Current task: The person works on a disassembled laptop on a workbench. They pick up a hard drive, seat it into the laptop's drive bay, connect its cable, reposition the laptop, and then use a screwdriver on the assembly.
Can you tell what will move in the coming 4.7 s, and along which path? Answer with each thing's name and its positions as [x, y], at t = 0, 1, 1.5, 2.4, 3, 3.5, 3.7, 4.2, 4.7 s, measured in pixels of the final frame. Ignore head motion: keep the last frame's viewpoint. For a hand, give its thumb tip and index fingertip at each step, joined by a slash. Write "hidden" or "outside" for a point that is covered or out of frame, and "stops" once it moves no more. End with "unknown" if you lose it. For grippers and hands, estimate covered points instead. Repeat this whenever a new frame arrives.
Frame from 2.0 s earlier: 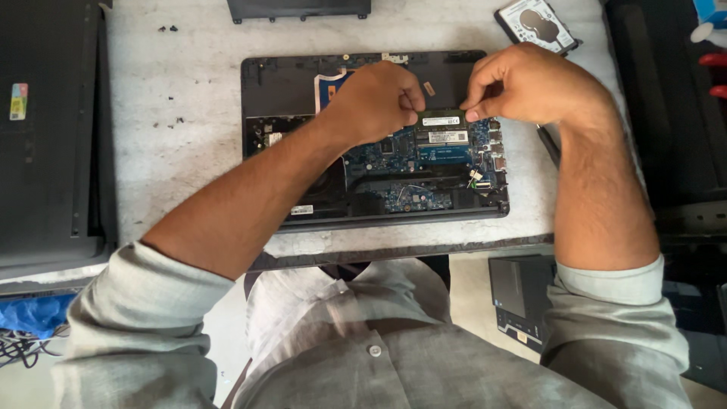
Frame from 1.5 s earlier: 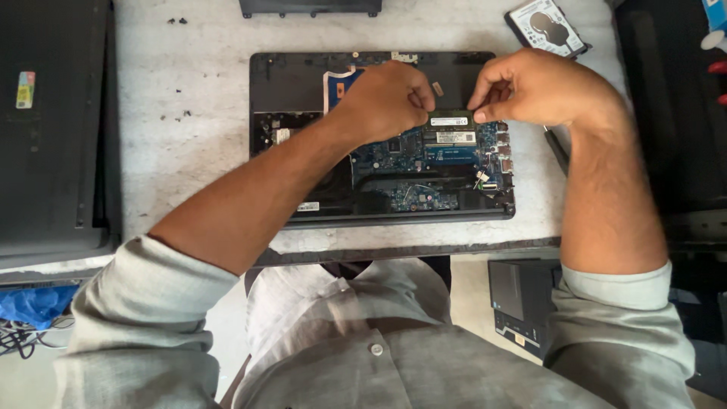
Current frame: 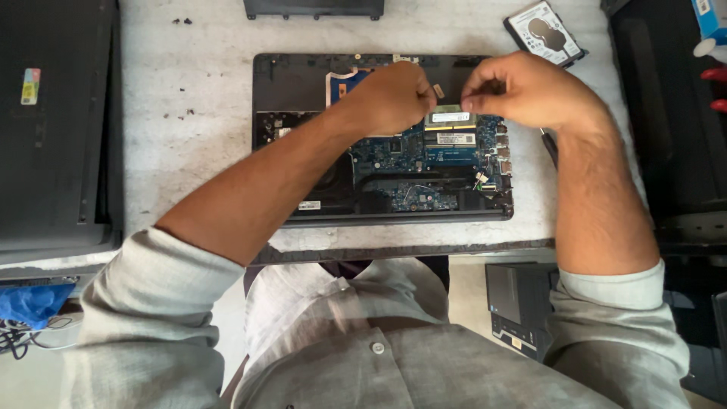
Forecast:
green RAM module: [450, 117] [463, 159] [405, 135] [393, 137] [394, 137] [396, 133] [395, 131] [399, 126] [405, 115]
left hand: [426, 103]/[427, 112] [274, 155]/[266, 140] [202, 146]/[190, 129] [203, 147]/[188, 129] [203, 147]/[187, 128] [204, 144]/[188, 125] [203, 141]/[187, 122] [209, 134]/[193, 116] [232, 117]/[217, 98]
right hand: [465, 112]/[463, 103] [469, 169]/[472, 172] [385, 140]/[389, 140] [372, 143]/[376, 144] [374, 141]/[376, 141] [375, 137]/[378, 137] [375, 136]/[378, 133] [373, 143]/[377, 122] [375, 134]/[385, 109]

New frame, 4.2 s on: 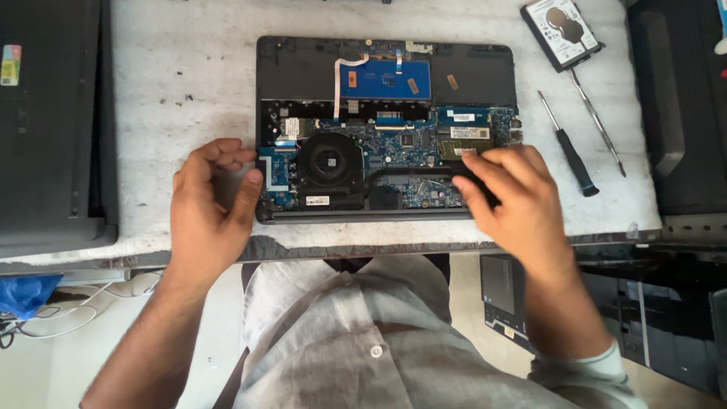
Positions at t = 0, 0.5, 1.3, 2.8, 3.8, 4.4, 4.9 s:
green RAM module: [465, 149] [468, 131] [456, 156] [448, 168] stops
2.5-inch hard drive: [561, 31] [561, 31] [561, 31] [537, 57] [472, 95] [464, 96] [463, 95]
left hand: [255, 172]/[235, 149] [280, 146]/[261, 123] [266, 170]/[246, 147] [304, 191]/[290, 171] [299, 188]/[285, 169] [293, 188]/[278, 169] [339, 165]/[331, 142]
right hand: [457, 182]/[466, 158] [452, 167]/[468, 138] [443, 190]/[453, 165] [514, 99]/[530, 77] [472, 143]/[469, 104] [462, 145]/[458, 104] [465, 140]/[447, 112]

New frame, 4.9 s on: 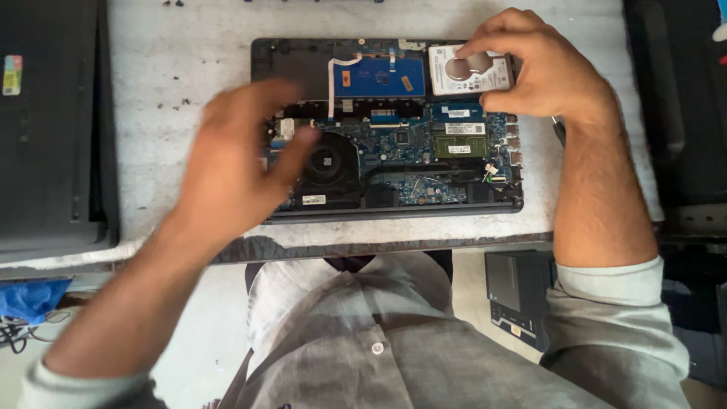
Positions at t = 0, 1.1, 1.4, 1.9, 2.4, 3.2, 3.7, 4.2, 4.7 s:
left hand: [305, 137]/[288, 98] [435, 110]/[444, 48] [439, 111]/[447, 52] [440, 109]/[450, 51] [434, 57]/[450, 38] [438, 47]/[447, 37] [427, 41]/[441, 33] [438, 81]/[440, 36] [436, 103]/[434, 51]
right hand: [490, 101]/[463, 60] [491, 111]/[476, 65] [504, 64]/[493, 41] [502, 77]/[495, 46] [459, 118]/[462, 50] [464, 107]/[468, 43] [467, 102]/[468, 40] [460, 100]/[461, 45] [460, 109]/[458, 47]

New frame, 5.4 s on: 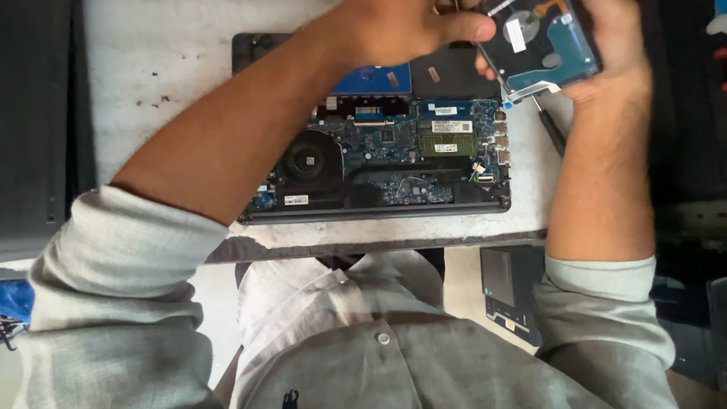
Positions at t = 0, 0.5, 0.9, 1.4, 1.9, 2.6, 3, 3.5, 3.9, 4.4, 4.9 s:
2.5-inch hard drive: [536, 43] [506, 32] [502, 39] [450, 72] [443, 75] [448, 73] [449, 73] [448, 67] [452, 71] stops
left hand: [488, 33]/[486, 40] [467, 22]/[453, 35] [460, 43]/[434, 64] [399, 91]/[403, 44] [403, 115]/[399, 51] [409, 110]/[399, 47] [413, 111]/[403, 42] [411, 108]/[397, 50] [417, 102]/[409, 39] [414, 106]/[416, 42] [426, 111]/[411, 57]
right hand: outside/[514, 5] [544, 5]/outside [483, 95]/[501, 31] [458, 112]/[446, 54] [447, 117]/[437, 59] [495, 75]/[491, 52] [484, 107]/[481, 57] [475, 106]/[472, 61] [475, 107]/[475, 66] [483, 108]/[476, 74] [480, 113]/[472, 71]

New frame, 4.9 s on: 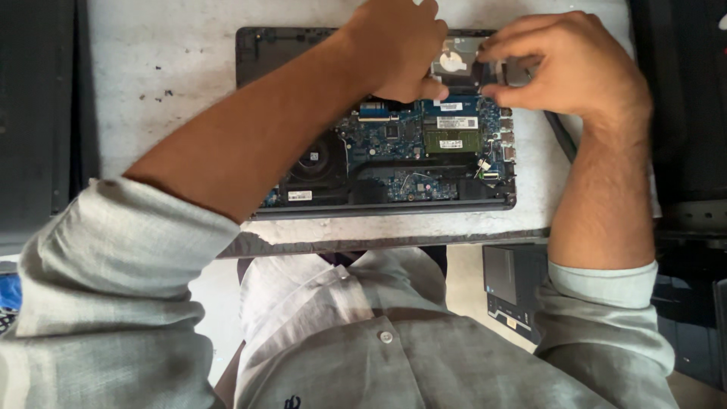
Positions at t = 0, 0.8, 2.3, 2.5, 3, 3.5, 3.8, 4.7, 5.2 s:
2.5-inch hard drive: [466, 62] [453, 66] [450, 102] [451, 102] [455, 99] [461, 93] [482, 89] [468, 99] [463, 102]
opened laptop with exposed motherboard: [375, 122] [370, 126] [367, 166] stops
left hand: [438, 98]/[425, 43] [429, 104]/[425, 39] [402, 96]/[408, 71] [410, 96]/[411, 72] [405, 119]/[433, 71] [411, 109]/[412, 101] [402, 87]/[406, 59] [418, 148]/[417, 72] [407, 133]/[410, 79]
right hand: [492, 100]/[486, 57] [476, 98]/[479, 75] [470, 137]/[455, 74] [468, 137]/[454, 74] [463, 133]/[449, 80] [488, 139]/[469, 67] [495, 130]/[483, 55] [479, 136]/[464, 67] [476, 141]/[462, 70]

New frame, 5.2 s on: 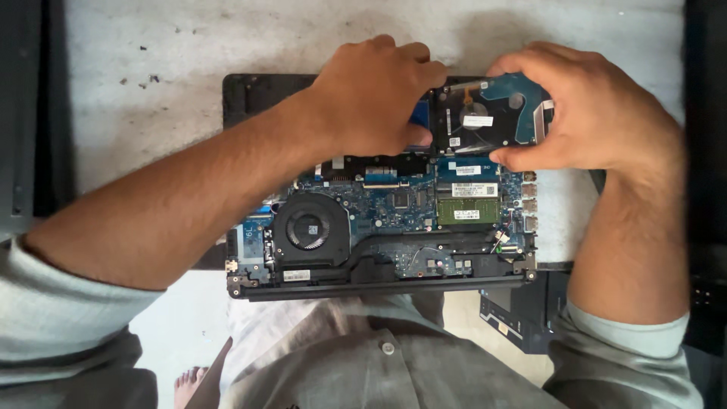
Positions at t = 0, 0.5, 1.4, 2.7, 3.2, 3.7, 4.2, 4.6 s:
left hand: [422, 144]/[432, 82] [424, 149]/[432, 77] [424, 148]/[432, 80] [425, 145]/[434, 78] [426, 142]/[438, 76] [449, 145]/[434, 87] [454, 153]/[438, 87] [452, 152]/[442, 86]
right hand: [502, 161]/[495, 78] [498, 162]/[491, 83] [499, 162]/[492, 84] [495, 157]/[496, 79] [496, 160]/[493, 81] [492, 163]/[491, 87] [508, 163]/[492, 87] [506, 155]/[486, 90]

